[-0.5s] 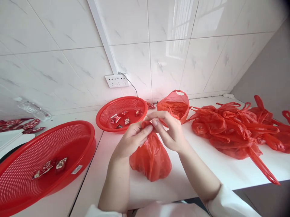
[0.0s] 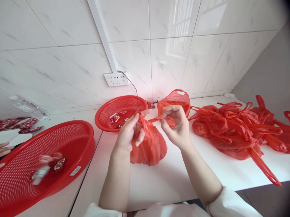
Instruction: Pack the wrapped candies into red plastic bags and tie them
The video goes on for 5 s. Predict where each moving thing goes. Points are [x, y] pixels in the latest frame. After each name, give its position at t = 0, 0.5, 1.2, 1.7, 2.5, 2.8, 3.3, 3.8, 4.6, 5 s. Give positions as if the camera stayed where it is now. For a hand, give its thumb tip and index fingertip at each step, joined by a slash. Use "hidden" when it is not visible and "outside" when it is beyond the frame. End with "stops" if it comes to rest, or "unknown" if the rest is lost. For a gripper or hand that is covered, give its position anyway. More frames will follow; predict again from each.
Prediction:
red plastic bag of candies: [149, 145] [149, 142] [152, 145] [156, 145] [162, 136] [164, 142] [188, 153] outside [263, 139] [263, 139]
red plastic bag stuffed with spare bags: [174, 102] [174, 102] [174, 102] [174, 102] [174, 102] [174, 102] [174, 102] [174, 102] [174, 102] [168, 112]
left hand: [140, 113]/[151, 114] [145, 120]/[149, 135] [147, 130]/[146, 138] [151, 125]/[153, 131] [130, 129]/[135, 122] [142, 134]/[140, 126] [141, 129]/[140, 124] [146, 130]/[145, 126] [148, 132]/[147, 128] [148, 131]/[148, 127]
right hand: [163, 120]/[165, 112] [161, 130]/[161, 130] [155, 119]/[150, 118] [162, 114]/[161, 112] [187, 104]/[184, 105] [163, 123]/[162, 114] [202, 151]/[195, 150] outside [191, 106]/[188, 106] [174, 113]/[176, 107]

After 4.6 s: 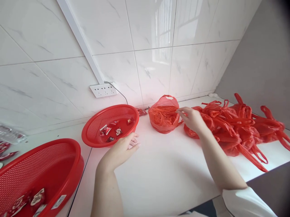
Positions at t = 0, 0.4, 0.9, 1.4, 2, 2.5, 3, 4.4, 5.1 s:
red plastic bag stuffed with spare bags: [164, 115] [160, 120] [159, 119] [160, 117] [161, 121] stops
thin red plastic bag: hidden hidden hidden hidden [166, 100] [134, 120] [138, 133] [155, 164] [153, 157]
left hand: [140, 143]/[139, 138] [140, 142]/[140, 138] [141, 141]/[140, 138] [143, 141]/[142, 138] [144, 136]/[144, 130] [129, 120]/[129, 116] [122, 122]/[126, 121] unknown
right hand: [180, 111]/[177, 111] [166, 118]/[168, 112] [170, 107]/[168, 109] [168, 105]/[164, 107] [183, 102]/[180, 118] [151, 126]/[148, 114] [177, 101]/[176, 108] [153, 161]/[155, 165] [165, 153]/[165, 155]

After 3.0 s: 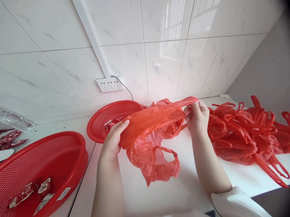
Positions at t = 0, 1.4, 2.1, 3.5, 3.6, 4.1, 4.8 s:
smaller red plastic colander basket: [112, 119] [112, 119] [112, 119] [112, 119] [118, 122] [122, 120] [134, 111]
red plastic bag stuffed with spare bags: [171, 124] [171, 124] [171, 124] [171, 124] [171, 124] [185, 108] [187, 106]
thin red plastic bag: [150, 136] [162, 168] [160, 159] [152, 164] [152, 166] [155, 163] [155, 163]
right hand: [192, 101]/[189, 109] [159, 163]/[160, 166] [170, 155]/[170, 156] [155, 158]/[152, 152] [151, 152]/[148, 149] [167, 115]/[172, 107] [153, 135]/[149, 132]

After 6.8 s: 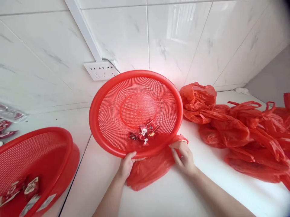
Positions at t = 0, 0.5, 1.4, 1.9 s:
smaller red plastic colander basket: [136, 113] [139, 115] [131, 114] [123, 103]
thin red plastic bag: [153, 168] [162, 191] [155, 164] [176, 147]
left hand: [136, 152]/[140, 150] [137, 151]/[140, 149] [136, 150]/[139, 147] [132, 152]/[131, 143]
right hand: [175, 151]/[170, 149] [177, 148]/[172, 146] [171, 148]/[167, 144] [181, 147]/[178, 146]

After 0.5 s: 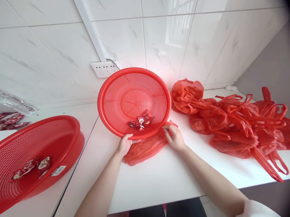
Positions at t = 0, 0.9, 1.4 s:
smaller red plastic colander basket: [135, 104] [128, 103] [121, 90]
thin red plastic bag: [147, 148] [145, 136] [161, 123]
left hand: [133, 134]/[136, 133] [132, 132]/[134, 131] [127, 126]/[126, 122]

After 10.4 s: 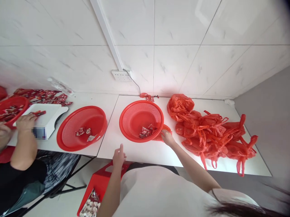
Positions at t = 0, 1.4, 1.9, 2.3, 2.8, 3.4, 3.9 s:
smaller red plastic colander basket: [141, 121] [139, 119] [139, 119] [138, 120] [139, 119] [138, 118] [144, 111]
thin red plastic bag: [163, 133] [153, 148] [146, 149] stops
red and white wrapped candy: hidden hidden [145, 125] [148, 127] [152, 130] [146, 147] [146, 147]
left hand: [125, 140]/[124, 144] [143, 151]/[142, 147] [135, 135]/[135, 137] [139, 139]/[138, 139] [137, 136]/[136, 136] [135, 138]/[135, 136] [136, 135]/[137, 132]
right hand: [161, 134]/[159, 131] [167, 151]/[165, 145] [150, 129]/[149, 128] [145, 131]/[145, 125] [151, 131]/[151, 128] [149, 137]/[147, 136] [140, 127]/[141, 123]

